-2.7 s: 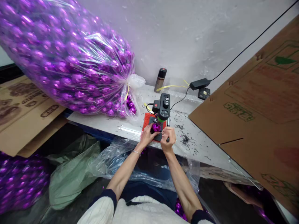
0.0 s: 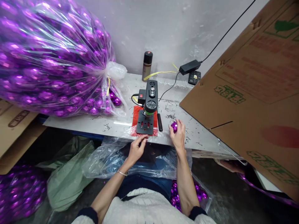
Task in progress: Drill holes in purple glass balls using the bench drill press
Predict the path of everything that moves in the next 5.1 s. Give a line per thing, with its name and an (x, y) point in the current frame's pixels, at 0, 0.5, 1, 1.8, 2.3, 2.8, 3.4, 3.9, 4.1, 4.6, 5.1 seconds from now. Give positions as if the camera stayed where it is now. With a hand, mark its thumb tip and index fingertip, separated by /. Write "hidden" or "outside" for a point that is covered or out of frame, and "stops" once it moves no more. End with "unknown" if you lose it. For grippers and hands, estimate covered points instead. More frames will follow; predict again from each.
black drill press lever: (160, 123) (160, 123) (160, 123) (161, 128) (158, 133) (164, 129) (160, 132) (161, 131) (164, 126) (163, 129) (158, 133)
shiny purple ball: (175, 126) (145, 138) (141, 120) (146, 122) (147, 122) (147, 127) hidden hidden hidden hidden hidden
shiny purple ball: (117, 102) (117, 102) (117, 102) (117, 102) (117, 102) (117, 102) (114, 98) (123, 112) (137, 120) (145, 121) (146, 122)
left hand: (145, 140)/(148, 136) (145, 143)/(145, 132) (143, 122)/(140, 116) (150, 126)/(145, 116) (150, 127)/(146, 117) (149, 133)/(146, 122) (120, 105)/(122, 99) (124, 111)/(122, 106) (139, 120)/(137, 116) (149, 126)/(144, 116) (150, 126)/(145, 117)
right hand: (169, 126)/(173, 120) (151, 135)/(142, 137) (144, 149)/(140, 151) (152, 123)/(150, 121) (153, 127)/(150, 131) (156, 121)/(153, 127) (154, 125)/(150, 130) (155, 122)/(151, 127) (157, 117)/(153, 124) (156, 120)/(151, 124) (153, 126)/(150, 130)

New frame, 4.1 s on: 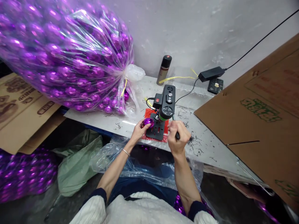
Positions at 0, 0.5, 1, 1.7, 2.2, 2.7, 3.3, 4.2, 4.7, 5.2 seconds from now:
black drill press lever: (177, 134) (175, 137) (169, 140) (166, 137) (173, 131) (170, 134) (170, 134) (172, 137) stops
shiny purple ball: (148, 123) (156, 125) (157, 126) (157, 125) (155, 143) hidden hidden hidden hidden hidden
shiny purple ball: hidden hidden hidden hidden hidden hidden (130, 97) (148, 124) (152, 123) (157, 127)
left hand: (150, 124)/(149, 119) (159, 131)/(156, 120) (160, 131)/(156, 121) (159, 130)/(156, 120) (158, 150)/(153, 131) (126, 98)/(127, 95) (133, 101)/(130, 93) (150, 122)/(146, 116) (154, 125)/(151, 118) (160, 130)/(157, 120)
right hand: (173, 124)/(168, 131) (171, 127)/(165, 131) (166, 133)/(162, 137) (163, 135)/(160, 139) (171, 126)/(166, 132) (169, 129)/(163, 134) stops

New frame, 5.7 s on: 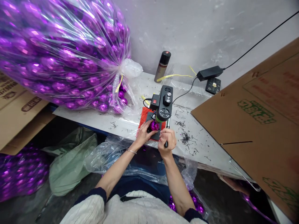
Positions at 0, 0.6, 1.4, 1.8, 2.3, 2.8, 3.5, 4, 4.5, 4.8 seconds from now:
black drill press lever: (166, 141) (165, 141) (168, 140) (168, 141) (167, 141) (175, 135) (174, 138) stops
shiny purple ball: (155, 126) (154, 127) (147, 167) hidden hidden hidden hidden hidden hidden hidden
shiny purple ball: hidden hidden hidden hidden (131, 106) (136, 112) (152, 126) (151, 123) (151, 124) (155, 126)
left hand: (156, 131)/(154, 120) (156, 131)/(154, 120) (149, 140)/(150, 129) (130, 103)/(127, 101) (133, 107)/(132, 104) (134, 109)/(135, 105) (156, 130)/(152, 120) (154, 126)/(151, 119) (153, 126)/(150, 119) (157, 130)/(154, 120)
right hand: (164, 135)/(159, 138) (163, 136)/(159, 138) (165, 133)/(160, 138) (165, 133)/(160, 138) (165, 132)/(159, 137) (171, 124)/(166, 133) (169, 127)/(165, 135) (169, 127)/(165, 134) stops

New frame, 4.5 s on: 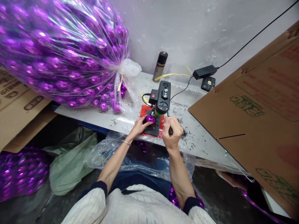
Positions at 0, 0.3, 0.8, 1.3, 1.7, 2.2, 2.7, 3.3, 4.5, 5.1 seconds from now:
black drill press lever: (171, 130) (171, 130) (164, 134) (163, 134) (163, 135) (167, 133) (166, 133) (168, 132) stops
shiny purple ball: (150, 120) (154, 122) (153, 122) (154, 122) (154, 122) (152, 142) hidden hidden hidden hidden
shiny purple ball: hidden hidden hidden hidden hidden hidden hidden (135, 120) (152, 122) (153, 122)
left hand: (152, 122)/(149, 116) (156, 126)/(153, 116) (155, 126)/(152, 117) (155, 126)/(152, 117) (155, 126)/(153, 116) (152, 149)/(152, 134) unknown
right hand: (166, 120)/(162, 126) (166, 121)/(161, 126) (162, 128)/(157, 130) (162, 129)/(158, 132) (161, 129)/(157, 132) (165, 124)/(160, 129) (163, 125)/(159, 130) (166, 122)/(161, 127) stops

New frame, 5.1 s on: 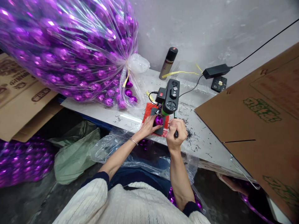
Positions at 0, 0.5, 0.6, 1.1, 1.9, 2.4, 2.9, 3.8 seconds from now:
black drill press lever: (176, 133) (173, 134) (171, 135) (170, 135) (181, 127) (174, 133) (173, 133) (176, 131)
shiny purple ball: (159, 121) (159, 120) (159, 119) (158, 119) (158, 120) (152, 151) hidden hidden
shiny purple ball: (134, 100) (134, 100) (134, 100) (134, 100) (134, 100) (134, 102) (134, 104) (148, 122)
left hand: (161, 126)/(158, 116) (160, 125)/(158, 115) (160, 125)/(158, 115) (160, 126)/(158, 115) (160, 128)/(157, 117) (140, 104)/(141, 100) (136, 107)/(136, 101) (148, 121)/(149, 117)
right hand: (173, 123)/(167, 128) (171, 126)/(165, 129) (169, 127)/(164, 130) (168, 129)/(163, 130) (176, 119)/(170, 126) (172, 123)/(166, 129) (171, 124)/(166, 129) (174, 122)/(168, 127)

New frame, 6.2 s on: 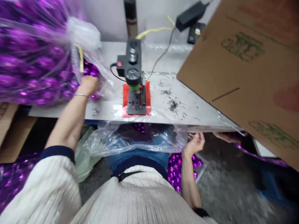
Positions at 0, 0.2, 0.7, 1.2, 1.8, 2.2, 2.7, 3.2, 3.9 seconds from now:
black drill press lever: (144, 95) (144, 95) (146, 98) (134, 92) (137, 97) (138, 98) (137, 102) (136, 106) (140, 109)
shiny purple ball: hidden (92, 70) (94, 74) (124, 101) (133, 99) (136, 101) (137, 101) (138, 102) (137, 99)
left hand: (99, 82)/(94, 81) (98, 78)/(90, 68) (96, 72)/(94, 67) (122, 98)/(122, 95) (139, 102)/(131, 93) (141, 105)/(135, 95) stops
right hand: (198, 133)/(199, 132) (177, 121)/(181, 115) (151, 110)/(149, 102) (138, 105)/(140, 91) (136, 98)/(133, 90) (136, 98)/(133, 91) (137, 99)/(136, 105) (138, 104)/(138, 109) (138, 101)/(136, 107)

